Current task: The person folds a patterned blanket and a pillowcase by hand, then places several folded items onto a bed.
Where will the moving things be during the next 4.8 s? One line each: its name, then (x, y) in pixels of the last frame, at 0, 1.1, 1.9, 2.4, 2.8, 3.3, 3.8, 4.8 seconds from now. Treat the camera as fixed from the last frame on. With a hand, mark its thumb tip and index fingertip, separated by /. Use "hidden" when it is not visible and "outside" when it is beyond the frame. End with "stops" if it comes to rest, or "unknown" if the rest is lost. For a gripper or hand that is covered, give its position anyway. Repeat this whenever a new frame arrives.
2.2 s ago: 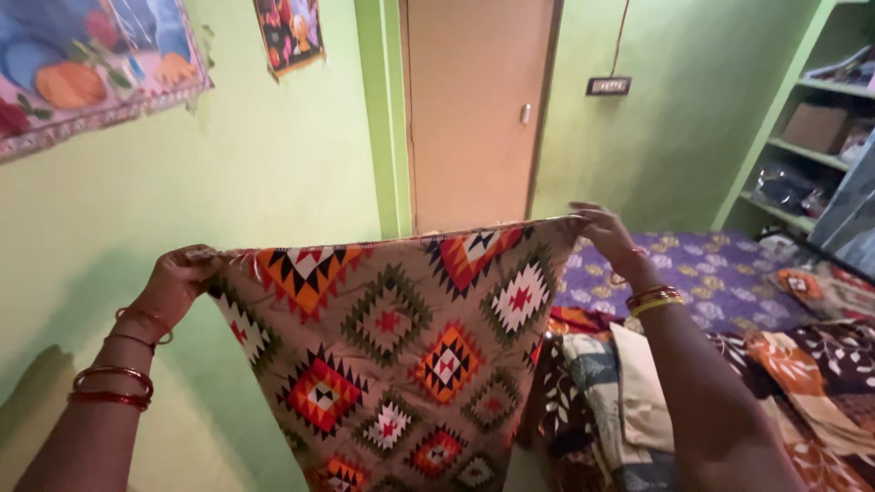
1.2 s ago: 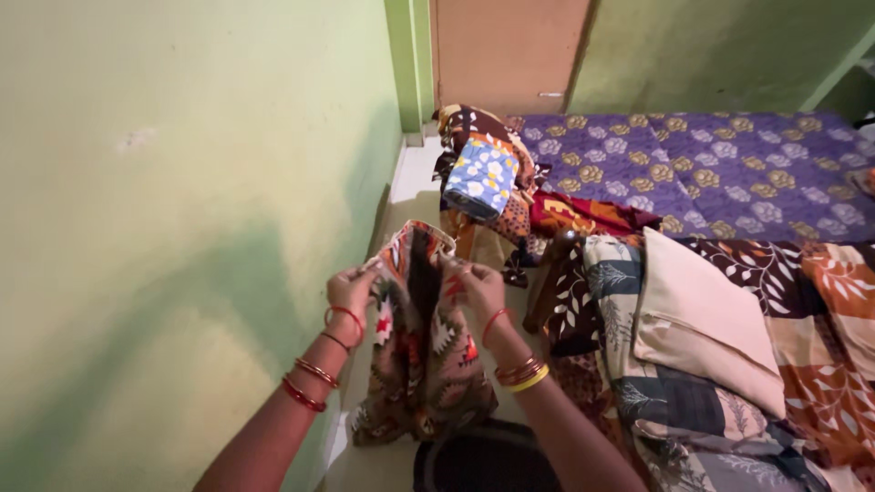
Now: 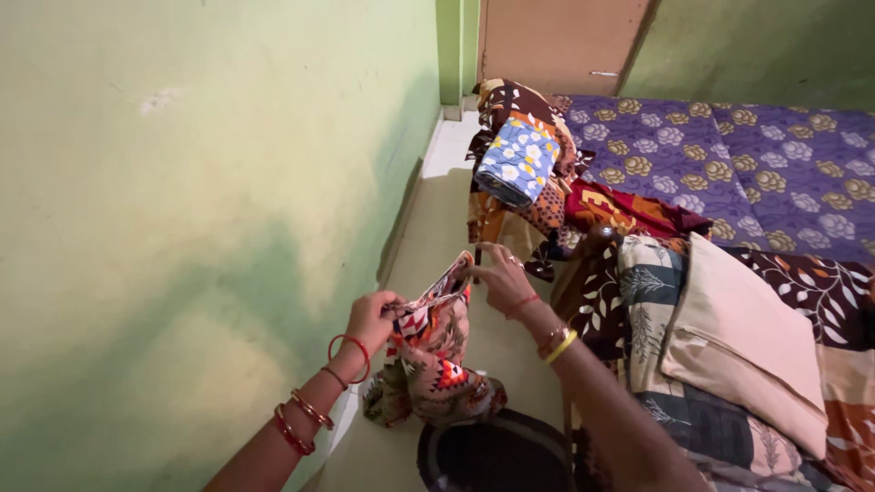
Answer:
tan blanket with geometric diamond pattern: (435, 348) (408, 234) (426, 225) (429, 257) (465, 266) (600, 281) (764, 295) (779, 320)
left hand: (396, 311)/(402, 303) (275, 48)/(280, 49) (292, 47)/(291, 50) (327, 69)/(322, 77) (403, 132)/(405, 129) (684, 182)/(684, 181) outside (858, 367)/(858, 349)
right hand: (497, 281)/(462, 270) (508, 47)/(515, 31) (524, 26)/(524, 22) (537, 51)/(533, 41) (592, 71)/(579, 58) (765, 65)/(761, 55) outside (867, 239)/(841, 214)

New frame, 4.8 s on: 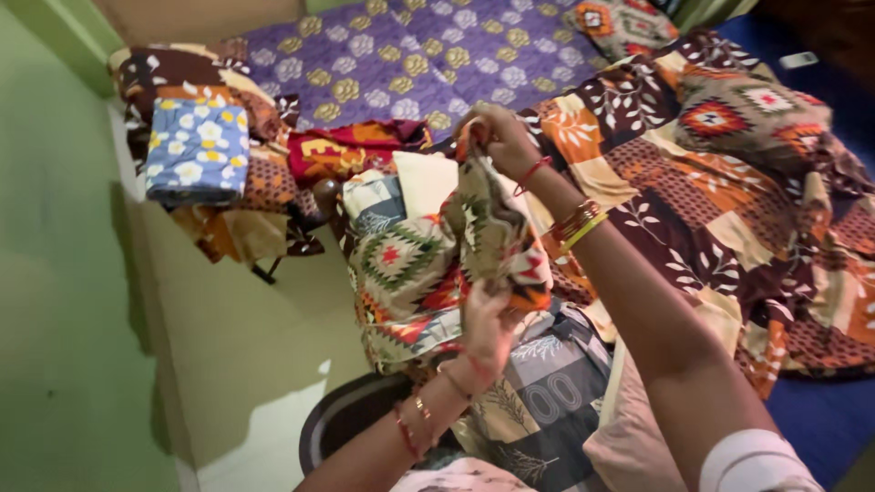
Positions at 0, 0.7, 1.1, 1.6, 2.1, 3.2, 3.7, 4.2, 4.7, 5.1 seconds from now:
tan blanket with geometric diamond pattern: (451, 267) (417, 287) (434, 278) (428, 269) (429, 290) (353, 300) (328, 264) (454, 228) (500, 219) (448, 241)
left hand: (508, 290)/(506, 269) (372, 356)/(371, 357) (396, 356)/(390, 344) (433, 266)/(433, 265) (448, 199)/(437, 193) (336, 196)/(317, 189) (320, 107)/(304, 97) (515, 39)/(498, 23) (551, 75)/(536, 61) (478, 135)/(465, 121)
right hand: (490, 146)/(461, 132) (357, 224)/(347, 220) (386, 267)/(376, 240) (521, 279)/(528, 277) (480, 317)/(487, 312) (381, 325)/(377, 315) (381, 272)/(380, 252) (589, 202)/(603, 181) (625, 197)/(637, 185) (536, 257)/(546, 242)

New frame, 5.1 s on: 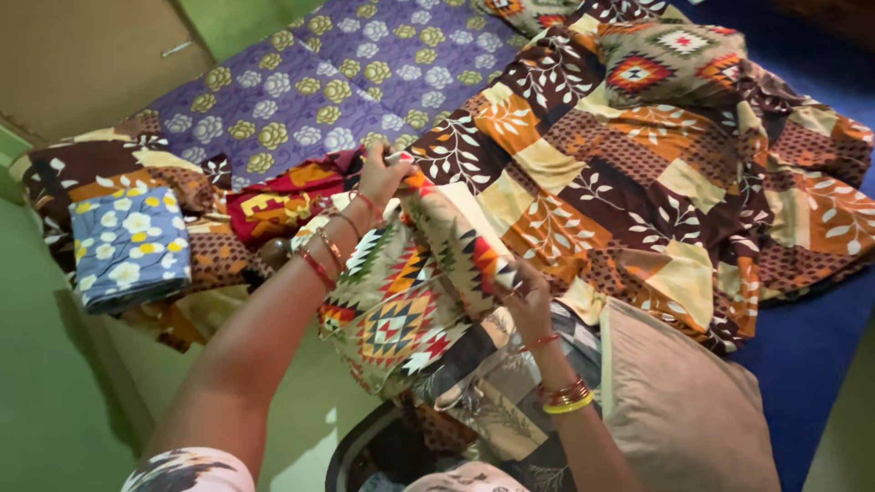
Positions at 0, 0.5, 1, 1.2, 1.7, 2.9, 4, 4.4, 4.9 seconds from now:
tan blanket with geometric diamond pattern: (410, 287) (383, 296) (385, 298) (384, 298) (386, 292) (328, 248) (395, 285) (399, 288) (392, 293)
left hand: (412, 169)/(395, 157) (325, 263)/(305, 249) (324, 307)/(315, 298) (327, 314)/(312, 303) (337, 349)/(335, 344) (295, 327)/(286, 308) (322, 334)/(327, 328) (315, 317)/(322, 315) (297, 307)/(317, 304)
right hand: (501, 282)/(508, 264) (412, 353)/(406, 341) (372, 387)/(363, 372) (373, 376)/(370, 361) (457, 271)/(466, 262) (349, 231)/(340, 210) (416, 279)/(409, 279) (409, 288)/(404, 289) (399, 283)/(395, 285)

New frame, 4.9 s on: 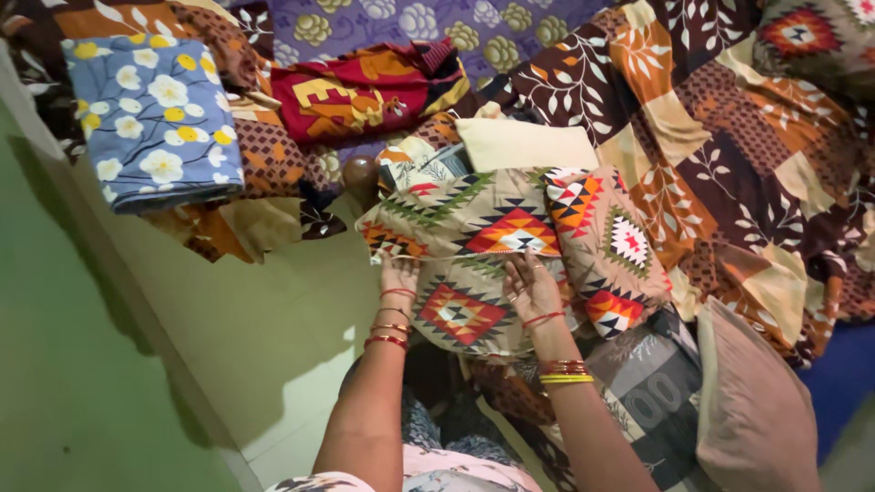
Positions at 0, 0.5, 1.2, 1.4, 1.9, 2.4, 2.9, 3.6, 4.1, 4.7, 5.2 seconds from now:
tan blanket with geometric diamond pattern: (509, 257) (513, 263) (530, 269) (534, 270) (530, 269) (535, 274) (556, 281) (569, 274) (580, 269) (566, 267) (575, 263)
left hand: (376, 245)/(396, 242) (340, 289)/(356, 280) (397, 362)/(397, 352) (396, 363)/(394, 357) (386, 368)/(383, 359) (383, 364)/(393, 362) (386, 327)/(384, 328) (586, 230)/(569, 231) (530, 224)/(513, 210) (607, 301)/(599, 252) (596, 318)/(575, 246)
right hand: (532, 253)/(523, 253) (535, 289)/(529, 290) (573, 319)/(569, 321) (571, 313)/(566, 314) (575, 273)/(597, 280) (581, 305)/(598, 304) (676, 321)/(674, 310) (671, 317)/(679, 284) (606, 347)/(613, 301) (653, 269)/(670, 256) (667, 291)/(675, 264)

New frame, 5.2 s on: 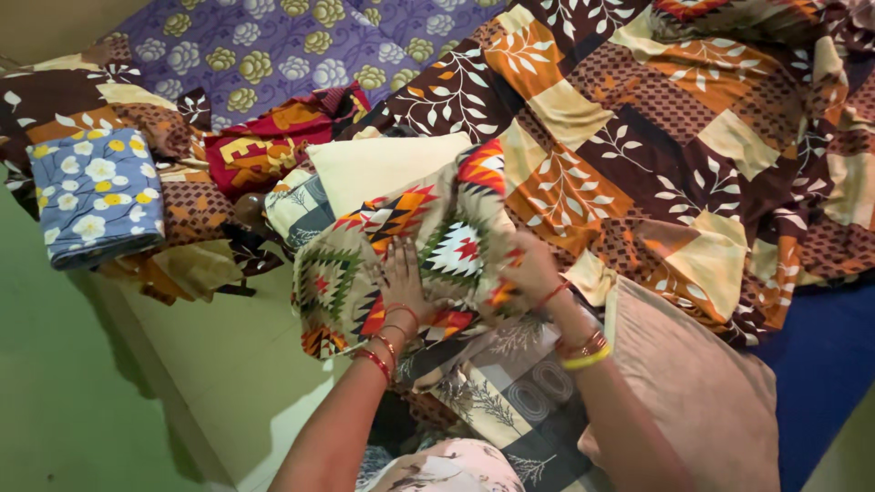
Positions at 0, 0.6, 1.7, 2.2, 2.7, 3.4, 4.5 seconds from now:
tan blanket with geometric diamond pattern: (407, 256) (380, 285) (385, 290) (384, 289) (374, 284) (423, 253) (389, 287)
left hand: (450, 304)/(404, 240) (342, 249)/(357, 248) (396, 203)/(383, 203) (384, 201)/(380, 196) (365, 277)/(335, 261) (404, 267)/(377, 242) (371, 295)/(365, 288)
right hand: (500, 268)/(506, 241) (385, 367)/(377, 325) (465, 312)/(462, 322) (464, 321)/(467, 329) (408, 274)/(422, 248) (466, 226)/(467, 200) (383, 305)/(372, 288)

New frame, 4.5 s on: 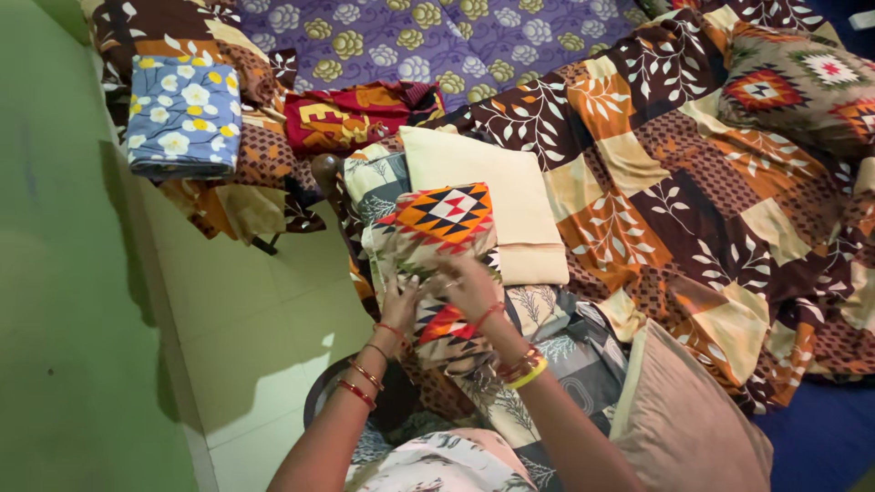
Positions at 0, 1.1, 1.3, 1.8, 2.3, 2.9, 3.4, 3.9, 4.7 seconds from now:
tan blanket with geometric diamond pattern: (437, 271) (429, 261) (461, 255) (447, 266) (423, 247) (215, 217) (125, 175) (128, 112) (114, 99)
left hand: (413, 276)/(406, 268) (388, 272)/(380, 265) (394, 256)/(367, 242) (412, 273)/(385, 271) (386, 260)/(395, 256) (188, 227)/(188, 212) (111, 199)/(82, 170) (123, 141)/(70, 118) (146, 129)/(126, 105)
right hand: (438, 283)/(431, 265) (453, 273)/(450, 254) (489, 251)/(483, 238) (483, 288)/(503, 259) (451, 278)/(460, 245) (250, 244)/(270, 215) (172, 208)/(185, 180) (173, 146)/(183, 131) (196, 143)/(213, 123)

